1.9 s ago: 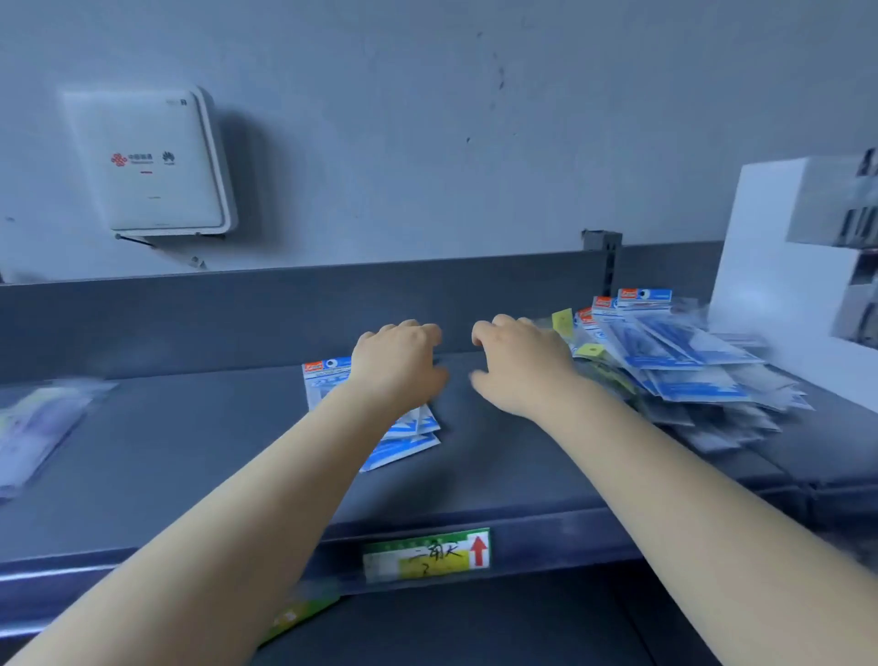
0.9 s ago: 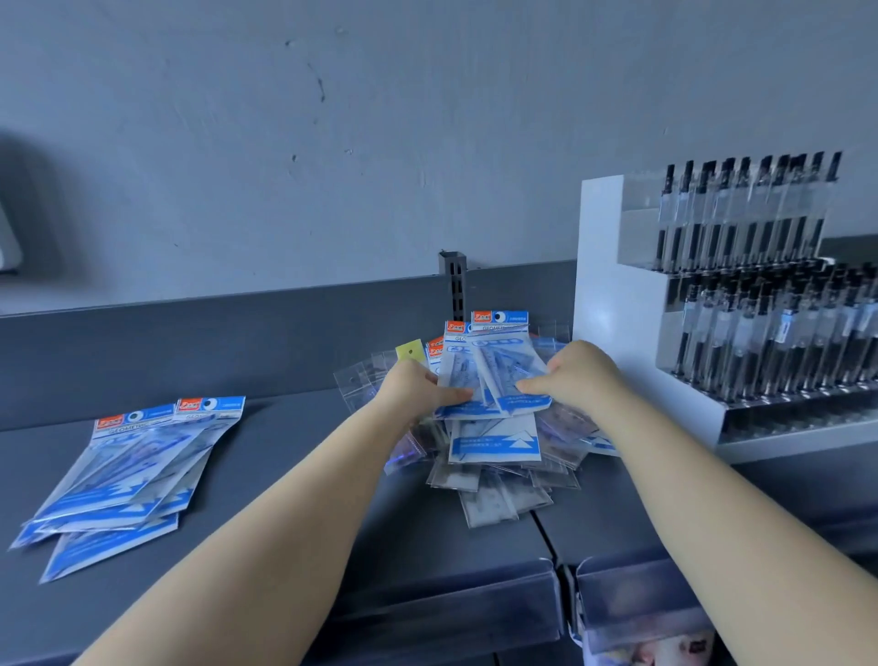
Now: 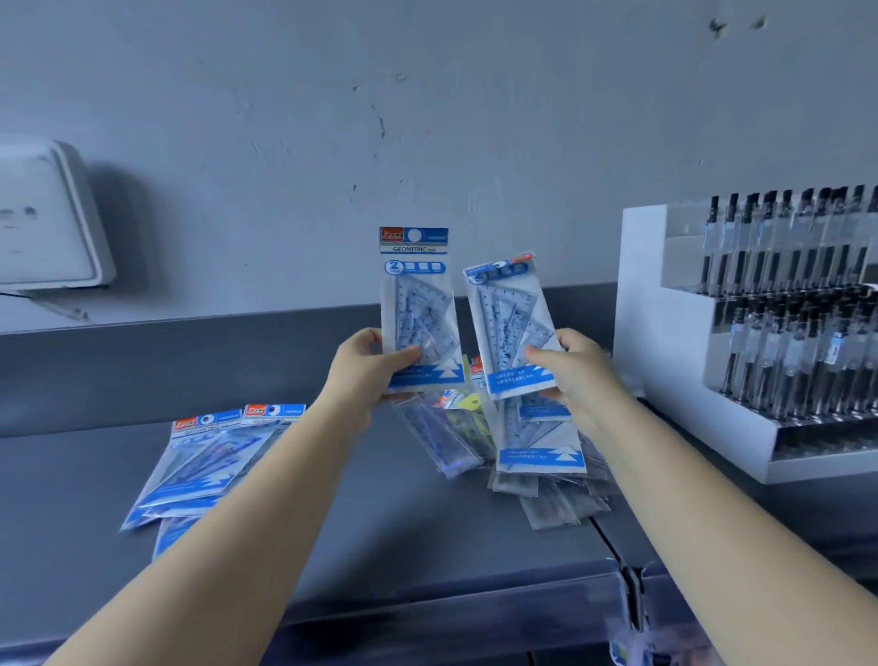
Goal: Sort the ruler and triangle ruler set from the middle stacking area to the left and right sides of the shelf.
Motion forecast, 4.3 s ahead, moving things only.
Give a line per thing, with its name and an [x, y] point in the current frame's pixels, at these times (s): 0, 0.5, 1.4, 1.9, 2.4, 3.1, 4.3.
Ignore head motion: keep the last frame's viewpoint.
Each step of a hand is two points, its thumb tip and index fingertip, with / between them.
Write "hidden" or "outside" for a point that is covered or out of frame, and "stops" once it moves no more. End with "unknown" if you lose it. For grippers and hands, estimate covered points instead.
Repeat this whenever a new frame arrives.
blue triangle ruler pack: [420, 310] [194, 395] [211, 446] [211, 446] [211, 446] hidden hidden
blue triangle ruler pack: [513, 325] [289, 367] [231, 442] stops
blue triangle ruler pack: hidden [515, 386] [515, 386] [542, 379] [545, 370] [412, 338] [179, 452]
clear straight ruler in sleeve: hidden hidden [413, 427] [433, 421] [424, 414] [288, 382] outside
left hand: [419, 347]/[406, 345] [180, 430]/[159, 430] [347, 408]/[342, 401] [469, 428]/[436, 425] [439, 429]/[418, 411] [300, 393]/[301, 375] outside
right hand: [521, 349]/[526, 349] [293, 394]/[292, 388] [413, 395]/[417, 380] [523, 398]/[560, 390] [532, 392]/[562, 395] [434, 368]/[429, 362] outside/[14, 436]

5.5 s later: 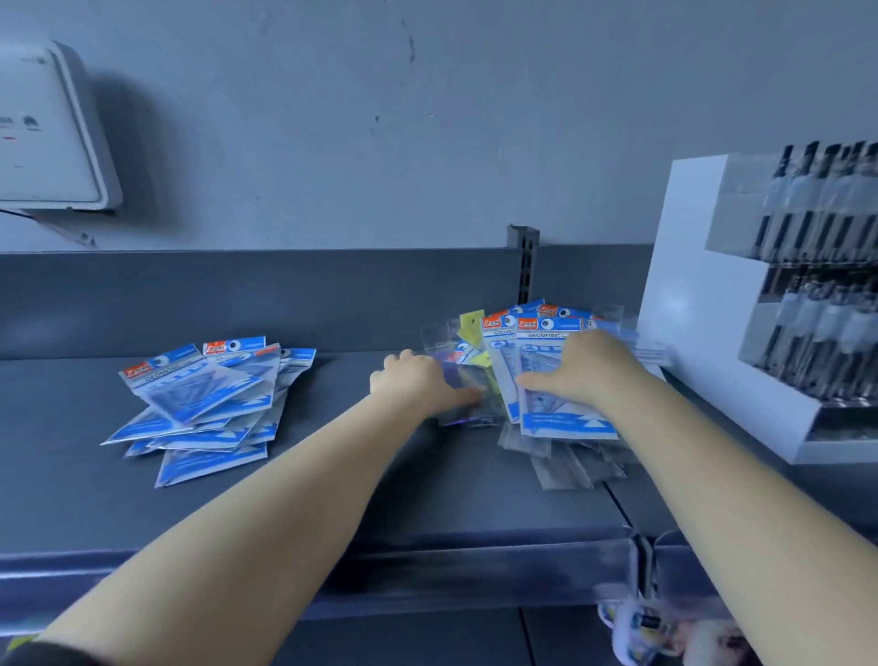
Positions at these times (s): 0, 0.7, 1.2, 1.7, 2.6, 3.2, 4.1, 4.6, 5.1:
large blue triangle ruler pack: [560, 380] [556, 383] [548, 369] [471, 324] [251, 384] stops
purple straight ruler in sleeve: [453, 378] [427, 358] [441, 328] [338, 318] outside hidden hidden hidden hidden
clear straight ruler in sleeve: hidden hidden hidden hidden hidden hidden hidden [463, 373] [432, 366]
yellow-label straight ruler: hidden hidden hidden hidden hidden hidden hidden [593, 376] [575, 315]
left hand: [484, 382]/[440, 384] [412, 367]/[416, 367] [435, 359]/[436, 345] [339, 335]/[340, 323] outside outside [458, 372]/[451, 348] [488, 403]/[448, 381] [395, 383]/[413, 382]
right hand: [515, 374]/[560, 370] [527, 378]/[578, 370] [572, 342]/[575, 357] [486, 291]/[481, 303] [47, 344]/[56, 328] [37, 345]/[53, 326] [521, 363]/[529, 349] [583, 378]/[627, 393] [596, 321]/[591, 312]

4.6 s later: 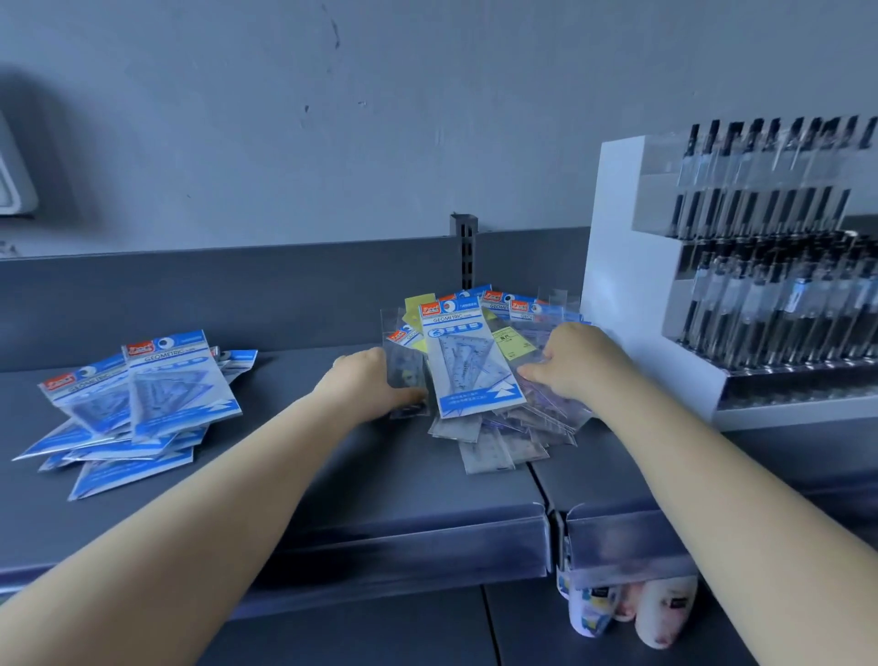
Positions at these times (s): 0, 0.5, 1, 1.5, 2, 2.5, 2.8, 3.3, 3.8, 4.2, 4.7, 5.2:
clear straight ruler in sleeve: [403, 364] [369, 359] [190, 315] outside outside hidden hidden hidden hidden hidden hidden hidden
yellow-label straight ruler: [528, 360] [505, 300] [324, 303] [89, 324] outside outside stops
blue triangle ruler pack: [468, 357] [468, 357] [468, 357] [468, 357] [468, 357] [468, 357] [468, 357] [468, 356] [468, 356] [428, 345] [341, 295] [138, 307]
purple straight ruler in sleeve: hidden hidden hidden hidden hidden hidden hidden hidden hidden [516, 362] [474, 314] [280, 315]
left hand: [427, 393]/[390, 373] [332, 378]/[349, 376] [177, 361]/[174, 344] outside outside outside outside [326, 359]/[319, 338] [464, 365]/[437, 366] [418, 362]/[414, 355] [329, 320]/[320, 313] [125, 329]/[105, 326]
right hand: [519, 363]/[558, 374] [523, 305]/[520, 297] [341, 326]/[322, 311] [75, 370]/[66, 342] outside outside [45, 364]/[49, 347] [370, 344]/[377, 331] [505, 356]/[509, 339] [494, 366]/[523, 346] [484, 316]/[486, 304] [289, 323]/[282, 299]

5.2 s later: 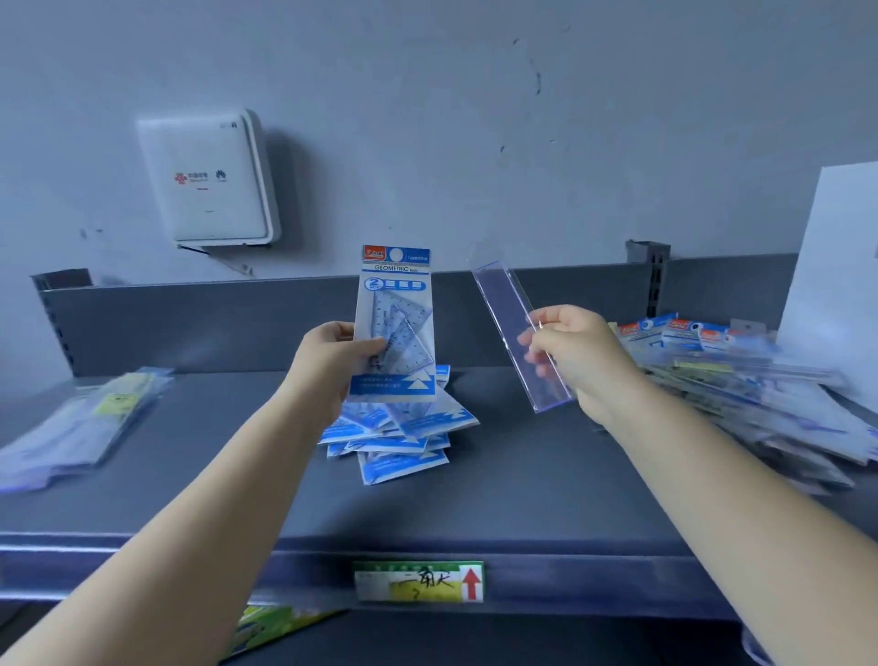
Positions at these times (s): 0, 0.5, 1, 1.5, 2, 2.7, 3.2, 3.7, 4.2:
blue triangle ruler pack: [395, 323] [400, 392] stops
purple straight ruler in sleeve: [521, 334] [350, 346] [115, 357] hidden hidden hidden hidden hidden hidden
yellow-label straight ruler: hidden hidden hidden hidden hidden [746, 402] [736, 375] [757, 338] [779, 300]
yellow-label straight ruler: hidden hidden hidden hidden hidden hidden [686, 410] [674, 403] [666, 406]
left hand: [386, 340]/[375, 337] [304, 336]/[304, 353] [102, 389]/[102, 391] [127, 371]/[137, 362] [420, 373]/[413, 354] [726, 408]/[684, 394] [697, 398]/[637, 390] [686, 407]/[653, 415] [691, 405]/[656, 413]
right hand: [532, 342]/[523, 320] [353, 361]/[357, 338] [177, 367]/[193, 355] [234, 369]/[235, 364] [465, 380]/[467, 363] [760, 391]/[761, 378] [767, 405]/[766, 394] [792, 363]/[786, 354] [804, 367]/[808, 358]

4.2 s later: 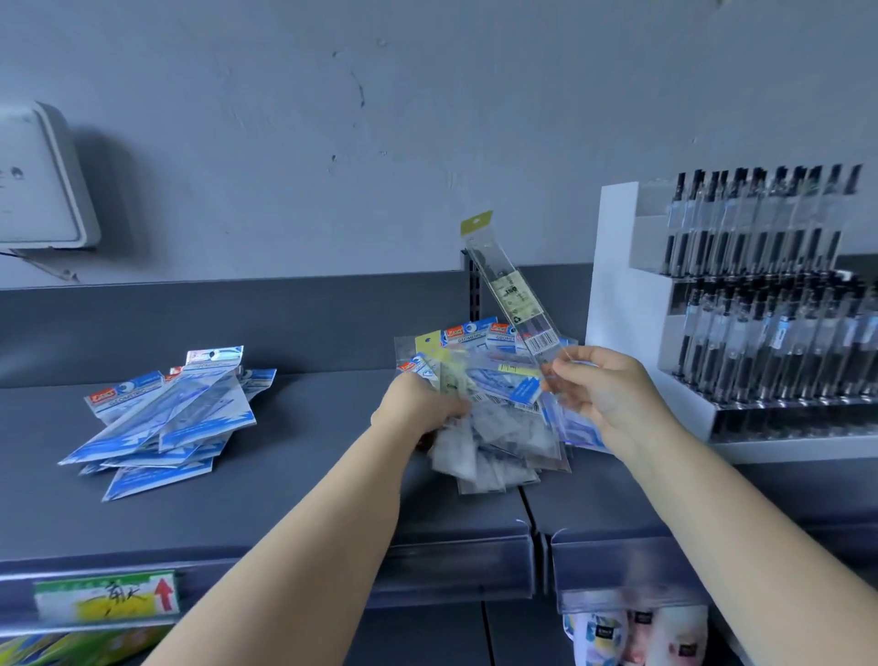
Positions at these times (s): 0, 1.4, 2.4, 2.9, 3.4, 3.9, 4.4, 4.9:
yellow-label straight ruler: [519, 305] [18, 293] outside outside hidden hidden hidden hidden
yellow-label straight ruler: [453, 405] outside hidden hidden hidden hidden hidden hidden
yellow-label straight ruler: hidden hidden hidden [487, 377] [487, 377] [515, 366] [496, 318] [412, 322]
clear straight ruler in sleeve: hidden hidden hidden hidden hidden hidden [511, 287] [453, 304]
left hand: [474, 404]/[443, 412] outside outside [224, 371]/[236, 353] [431, 392]/[428, 375] [440, 375]/[437, 357] [452, 344]/[453, 344] [413, 324]/[408, 331]
right hand: [551, 365]/[551, 357] [48, 339]/[20, 358] outside [275, 372]/[283, 351] [520, 390]/[513, 375] [537, 370]/[538, 375] [522, 312]/[512, 311] [430, 316]/[435, 307]

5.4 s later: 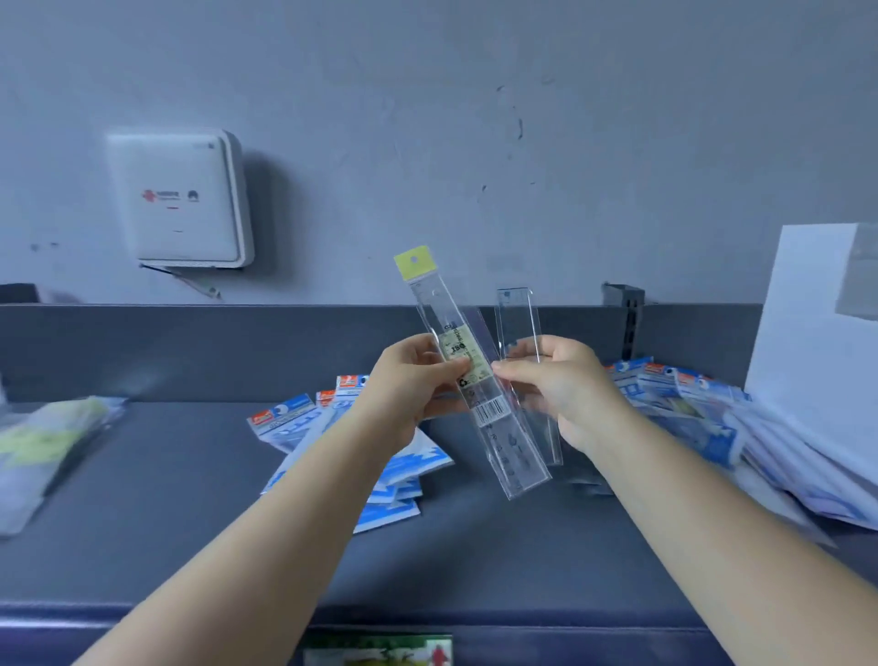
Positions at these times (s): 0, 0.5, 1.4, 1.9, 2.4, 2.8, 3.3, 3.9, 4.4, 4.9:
yellow-label straight ruler: [471, 371] [137, 381] [44, 462] [44, 462] [44, 462] [44, 462] [44, 462] [44, 462] [44, 462] hidden
clear straight ruler in sleeve: [528, 371] [270, 374] [47, 394] hidden hidden hidden hidden hidden hidden hidden
purple straight ruler in sleeve: hidden [230, 390] outside stops
yellow-label straight ruler: [678, 444] [678, 444] [678, 444] [678, 444] [678, 444] [678, 444] [671, 442] [625, 381] [368, 380] [110, 403]
blue triangle ruler pack: [686, 419] [686, 419] [686, 419] [686, 419] [686, 419] [686, 419] [668, 419] [667, 357] [454, 353] [317, 447]
left hand: [468, 365]/[471, 355] [131, 372]/[134, 357] outside [93, 391]/[100, 375] [446, 408]/[439, 396] [616, 443]/[603, 429] [661, 438]/[627, 451] [609, 385]/[601, 378] [366, 376]/[367, 372] [132, 398]/[139, 394]
right hand: [490, 373]/[504, 357] [236, 364]/[253, 349] [1, 376]/[29, 372] [171, 385]/[179, 375] [493, 408]/[492, 393] [679, 439]/[672, 428] [670, 441]/[685, 413] [683, 382]/[703, 375] [485, 390]/[487, 375] [278, 398]/[274, 377]

